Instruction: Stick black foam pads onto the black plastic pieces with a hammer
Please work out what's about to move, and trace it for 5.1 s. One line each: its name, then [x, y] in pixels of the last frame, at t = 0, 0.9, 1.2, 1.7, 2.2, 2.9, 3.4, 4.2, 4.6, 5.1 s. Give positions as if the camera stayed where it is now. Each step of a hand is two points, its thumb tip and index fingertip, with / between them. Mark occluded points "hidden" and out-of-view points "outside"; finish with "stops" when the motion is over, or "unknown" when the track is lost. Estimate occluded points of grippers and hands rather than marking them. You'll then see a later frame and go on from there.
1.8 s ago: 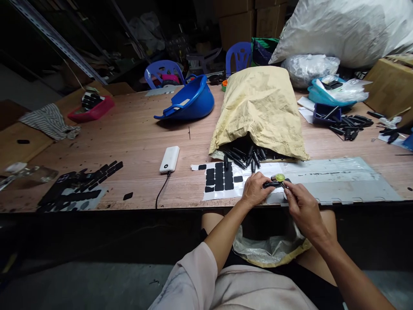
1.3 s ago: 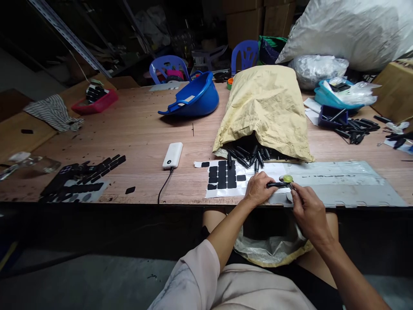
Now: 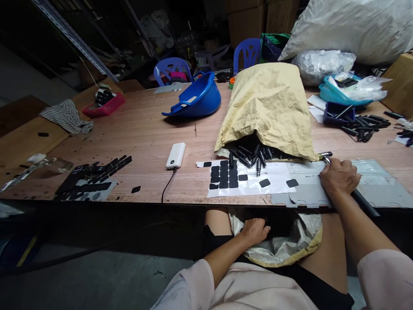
hammer with yellow-taped head: [344, 179] [342, 180] [343, 179] [342, 180] [305, 203] [320, 199] [341, 179] stops
black plastic piece: [231, 159] [228, 159] [269, 178] [277, 182] [277, 181] [278, 181] [278, 182] hidden hidden hidden
black plastic piece: hidden hidden [259, 165] [259, 165] [259, 165] [259, 165] [259, 165] [259, 165] [259, 166] [267, 176]
left hand: [268, 228]/[264, 229] [230, 160]/[228, 163] [269, 181]/[268, 178] [279, 185]/[277, 182] [281, 185]/[278, 181] [280, 185]/[279, 182] [280, 185]/[278, 182] [269, 231]/[267, 228] [260, 170]/[260, 172] [265, 179]/[263, 178]
right hand: [327, 162]/[328, 160] [328, 163]/[329, 161] [328, 163]/[329, 161] [328, 164]/[328, 160] [291, 188]/[284, 181] [305, 183]/[299, 176] [325, 162]/[325, 159] stops

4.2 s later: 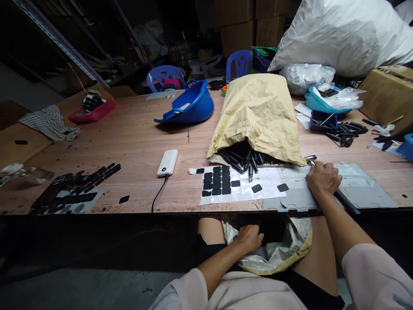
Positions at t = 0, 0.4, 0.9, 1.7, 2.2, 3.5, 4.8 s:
hammer with yellow-taped head: [328, 182] [327, 182] [327, 180] [317, 194] [291, 211] [330, 182] [329, 182]
black plastic piece: [250, 172] [250, 171] [258, 181] [269, 185] [265, 187] [282, 222] hidden
black plastic piece: hidden hidden [234, 172] [234, 172] [234, 172] [234, 172] [254, 178]
left hand: [262, 236]/[260, 233] [252, 175]/[252, 177] [257, 183]/[255, 183] [269, 189]/[269, 184] [269, 191]/[270, 186] [284, 227]/[282, 221] [251, 182]/[255, 176]
right hand: [312, 165]/[312, 163] [313, 165]/[314, 163] [312, 165]/[314, 165] [305, 177]/[303, 170] [280, 196]/[274, 186] [315, 167]/[317, 165] [315, 167]/[316, 166]

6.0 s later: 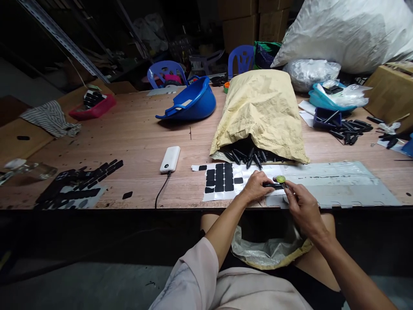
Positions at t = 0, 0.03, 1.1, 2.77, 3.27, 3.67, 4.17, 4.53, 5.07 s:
hammer with yellow-taped head: [299, 205] [299, 205] [337, 182] [331, 181] [332, 181] [331, 181] [331, 181] [331, 181] [330, 194]
black plastic piece: hidden hidden hidden hidden hidden hidden [250, 153] [254, 169] [270, 185]
right hand: [287, 189]/[281, 182] [285, 189]/[279, 182] [319, 165]/[318, 161] [316, 165]/[318, 162] [316, 165]/[318, 162] [317, 164]/[318, 162] [316, 165]/[317, 162] [316, 165]/[317, 163] [317, 175]/[314, 167]

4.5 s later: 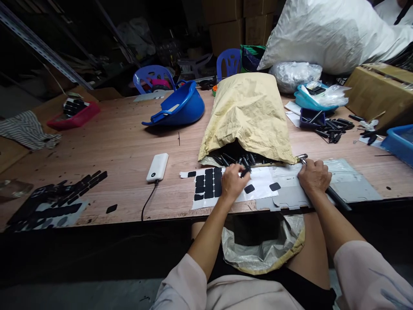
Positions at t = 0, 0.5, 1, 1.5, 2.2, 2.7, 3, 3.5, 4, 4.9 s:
hammer with yellow-taped head: [319, 179] [317, 194] [282, 210] [298, 198] [317, 179] [318, 178] [319, 178] [318, 179] [318, 178] [282, 207]
black plastic piece: [244, 172] [261, 187] [258, 186] [261, 187] [272, 217] hidden hidden hidden hidden hidden
black plastic piece: [239, 164] [239, 164] [239, 164] [239, 164] [239, 164] [239, 164] [239, 164] [235, 170] [262, 185] [259, 185]
left hand: [246, 173]/[244, 172] [262, 191]/[260, 186] [263, 191]/[259, 188] [263, 191]/[260, 188] [272, 219]/[269, 213] unknown
right hand: [304, 165]/[305, 162] [303, 175]/[301, 167] [270, 193]/[264, 184] [285, 183]/[282, 175] [305, 164]/[303, 160] [304, 164]/[304, 161] [305, 164]/[305, 161] [304, 164]/[305, 161] [304, 165]/[304, 161] [272, 192]/[265, 184]

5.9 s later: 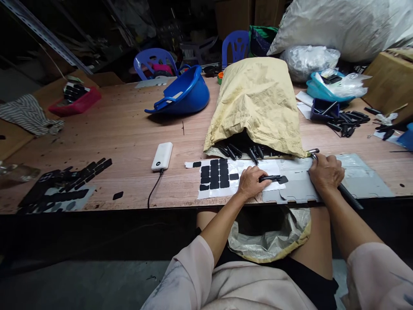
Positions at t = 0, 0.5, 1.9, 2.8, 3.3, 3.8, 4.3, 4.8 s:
black plastic piece: [269, 178] [277, 201] hidden hidden hidden hidden hidden hidden
black plastic piece: [253, 157] [253, 157] [252, 154] [267, 179] stops
left hand: [269, 181]/[268, 178] [278, 206]/[277, 202] [259, 155]/[252, 160] [267, 182]/[266, 177] stops

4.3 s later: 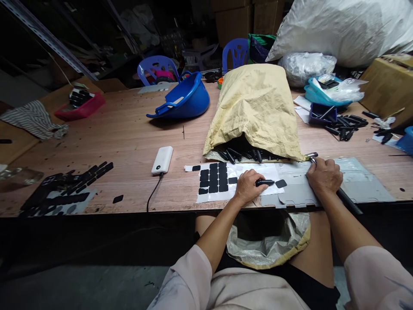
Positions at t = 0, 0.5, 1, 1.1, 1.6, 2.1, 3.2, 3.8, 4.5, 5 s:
hammer with yellow-taped head: [329, 178] [329, 179] [328, 178] [330, 179] [309, 200] [293, 204] [325, 179] stops
black plastic piece: hidden hidden hidden hidden hidden hidden hidden hidden [228, 156] [242, 167]
left hand: [265, 185]/[265, 180] [265, 186]/[265, 180] [266, 185]/[265, 181] [266, 185]/[265, 180] [266, 184]/[266, 179] [268, 184]/[268, 180] [268, 185]/[268, 182] [261, 232]/[257, 228] [232, 157]/[230, 160] [242, 171]/[240, 171]
right hand: [312, 163]/[314, 160] [312, 163]/[315, 161] [313, 164]/[315, 161] [314, 164]/[316, 161] [295, 183]/[291, 175] [280, 188]/[274, 180] [309, 163]/[309, 160] stops

